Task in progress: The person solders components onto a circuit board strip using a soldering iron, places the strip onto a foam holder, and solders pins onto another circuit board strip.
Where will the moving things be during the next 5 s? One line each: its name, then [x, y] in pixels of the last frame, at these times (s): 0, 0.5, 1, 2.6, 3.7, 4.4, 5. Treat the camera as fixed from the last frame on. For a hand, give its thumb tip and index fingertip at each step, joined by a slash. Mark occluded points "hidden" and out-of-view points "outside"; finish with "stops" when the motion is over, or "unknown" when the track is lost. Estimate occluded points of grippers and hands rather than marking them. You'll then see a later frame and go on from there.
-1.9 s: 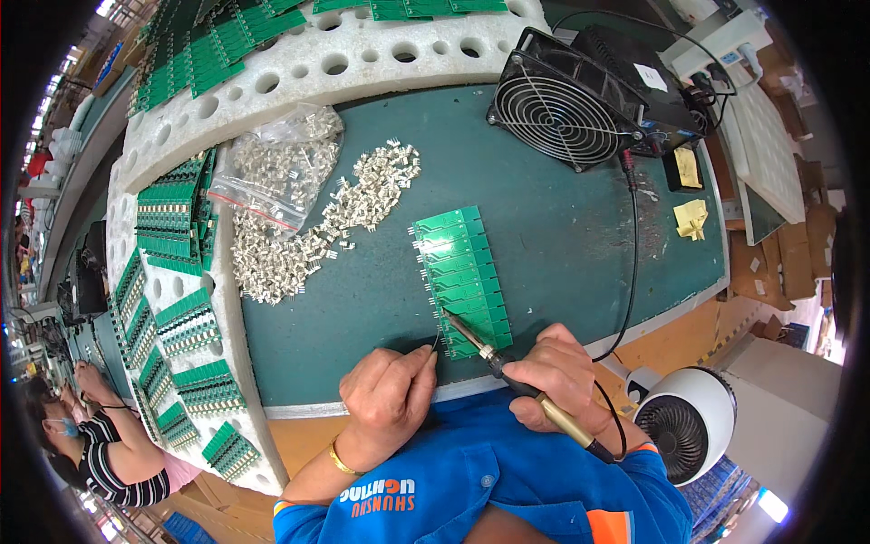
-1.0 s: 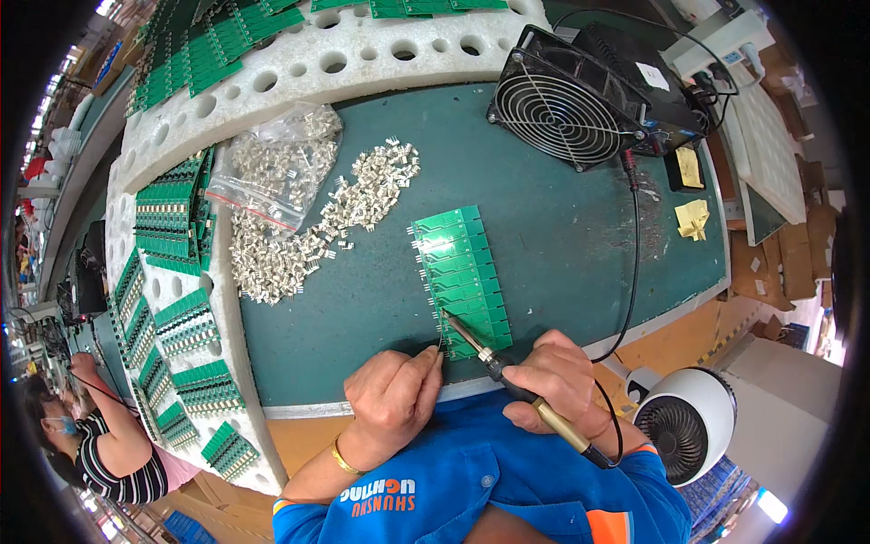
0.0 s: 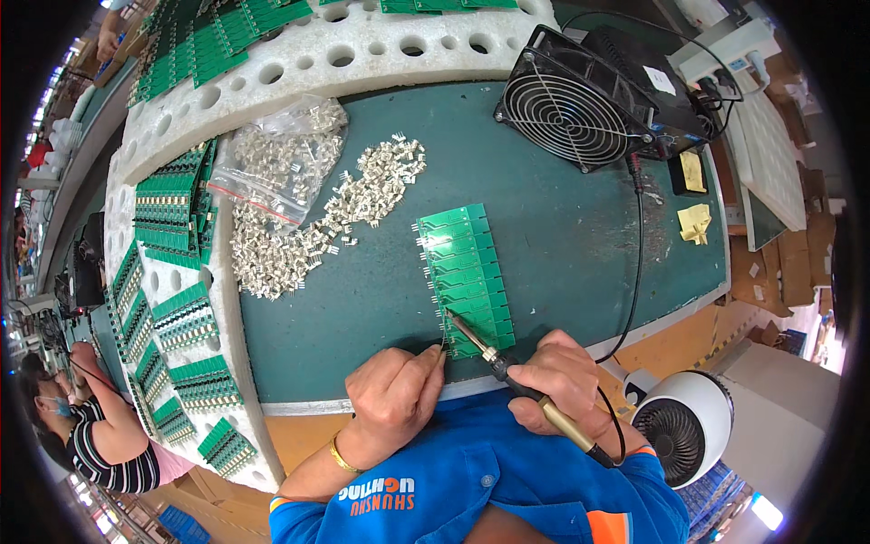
soldering iron: [529, 389] [527, 389] [523, 395] [516, 399] [528, 349] [540, 344] [541, 391]
solder wire: [443, 340] [443, 338] [442, 338] [441, 341] [466, 363] [468, 379] [438, 360]
left hand: [436, 356]/[436, 350] [434, 353]/[434, 348] [436, 355]/[433, 347] [434, 357]/[434, 349] [452, 375]/[445, 374] [450, 395]/[448, 394] [428, 374]/[422, 379]
right hand: [496, 407]/[513, 371] [493, 414]/[511, 369] [488, 416]/[508, 376] [486, 423]/[505, 384] [488, 397]/[507, 373] [498, 370]/[525, 362] [518, 403]/[524, 384]

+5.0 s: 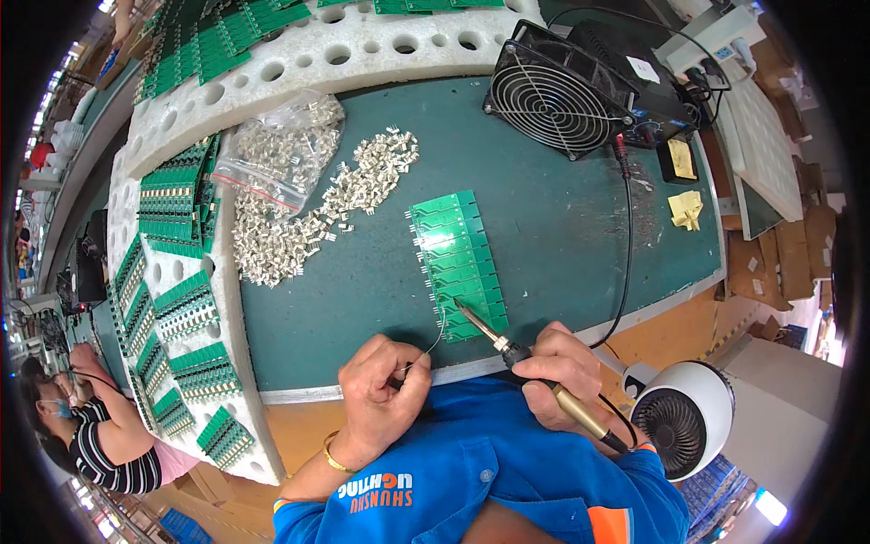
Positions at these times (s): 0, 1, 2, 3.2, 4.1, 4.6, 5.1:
soldering iron: [536, 373] [533, 367] [534, 364] [531, 364] [528, 379] [523, 385] [521, 389]
right hand: [513, 385]/[518, 365] [510, 369]/[514, 352] [514, 365]/[517, 348] [509, 370]/[513, 353] [496, 399]/[509, 361] [493, 410]/[506, 367] [488, 413]/[503, 372]

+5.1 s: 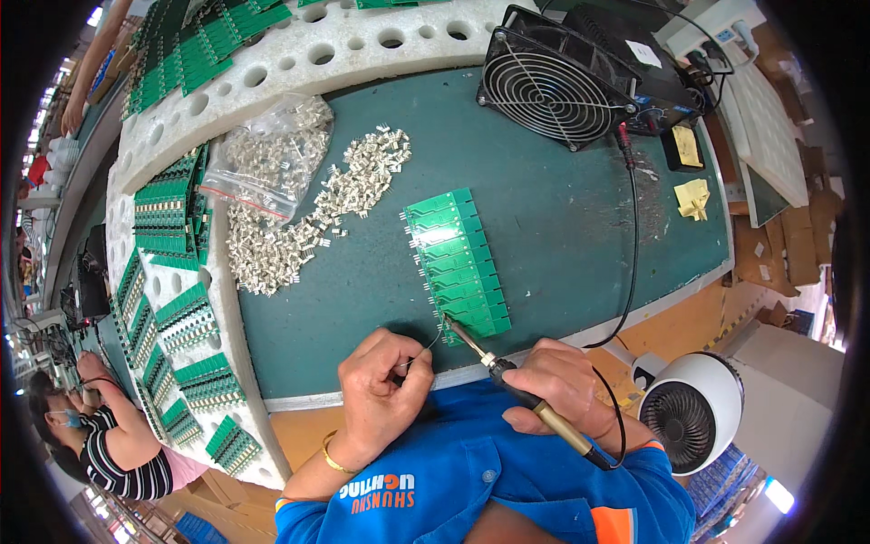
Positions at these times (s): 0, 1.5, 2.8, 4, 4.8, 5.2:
right hand: [492, 418]/[506, 376] [496, 414]/[508, 389] [517, 387]/[521, 377] stops

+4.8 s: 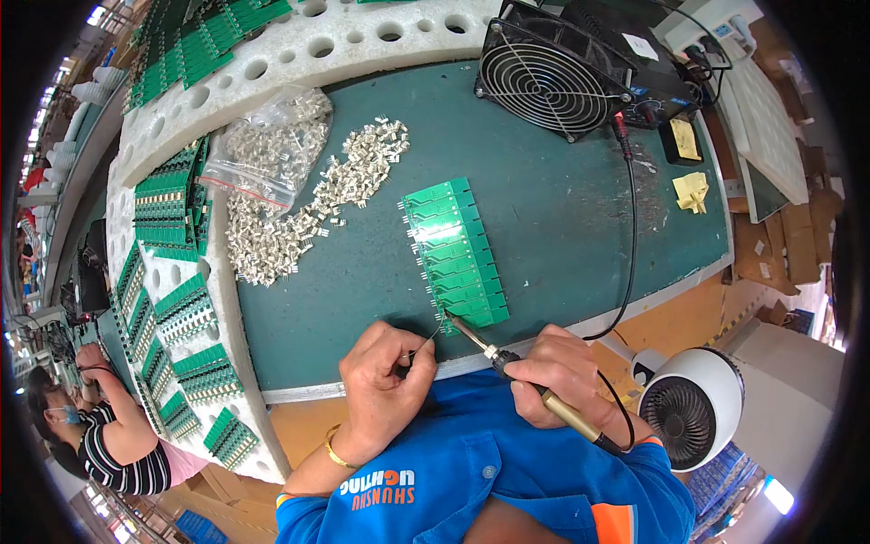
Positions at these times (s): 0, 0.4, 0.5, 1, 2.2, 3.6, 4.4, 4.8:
soldering iron: [530, 379] [530, 382] [531, 382] [530, 391] [528, 400] stops
right hand: [509, 376]/[510, 370] [510, 379]/[511, 373] [510, 380]/[511, 374] [506, 389]/[509, 378] [504, 399]/[510, 385] [507, 393]/[508, 386] [506, 395]/[508, 387] [504, 403]/[510, 390]

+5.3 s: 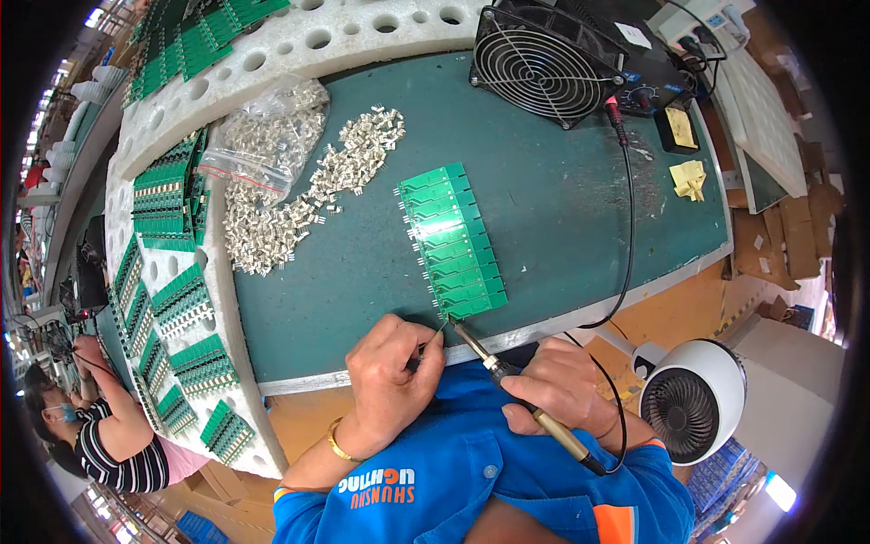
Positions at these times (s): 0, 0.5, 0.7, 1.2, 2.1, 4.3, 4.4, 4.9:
soldering iron: [523, 398] [525, 403] [526, 400] [526, 393] [523, 399] [517, 318] stops
solder wire: [439, 330] [435, 329] [430, 326] [440, 329] [437, 326] [408, 308] [411, 309] [425, 322]
left hand: [433, 336]/[431, 342] [432, 334]/[428, 339] [428, 332]/[424, 340] [434, 336]/[433, 339] [433, 331]/[430, 336] [428, 296]/[434, 287] [434, 303]/[436, 294] [443, 323]/[436, 303]
right hand: [497, 399]/[504, 383] [502, 399]/[508, 386] [505, 396]/[510, 383] [503, 394]/[507, 379] [503, 395]/[506, 384] [484, 337]/[495, 311] [485, 340]/[496, 312] [485, 353]/[492, 319]

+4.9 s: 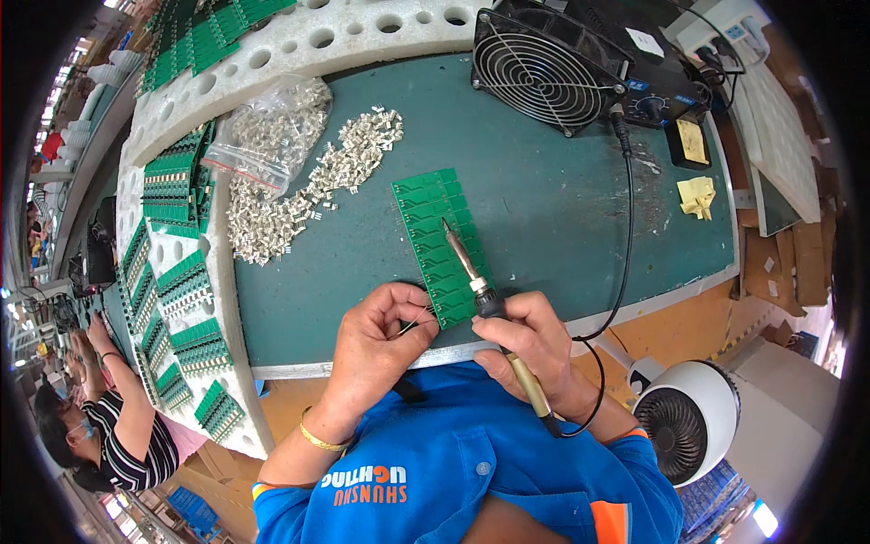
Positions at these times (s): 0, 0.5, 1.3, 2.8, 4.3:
soldering iron: [500, 328] [541, 368] [534, 377] [580, 372] [538, 378]
left hand: [431, 324]/[426, 303] [429, 324]/[423, 306] [428, 323]/[425, 304] [418, 319]/[420, 306] [429, 304]/[430, 302]
right hand: [468, 357]/[476, 325] [530, 399]/[526, 364] [519, 389]/[513, 373] [561, 374]/[567, 359] [523, 391]/[523, 367]

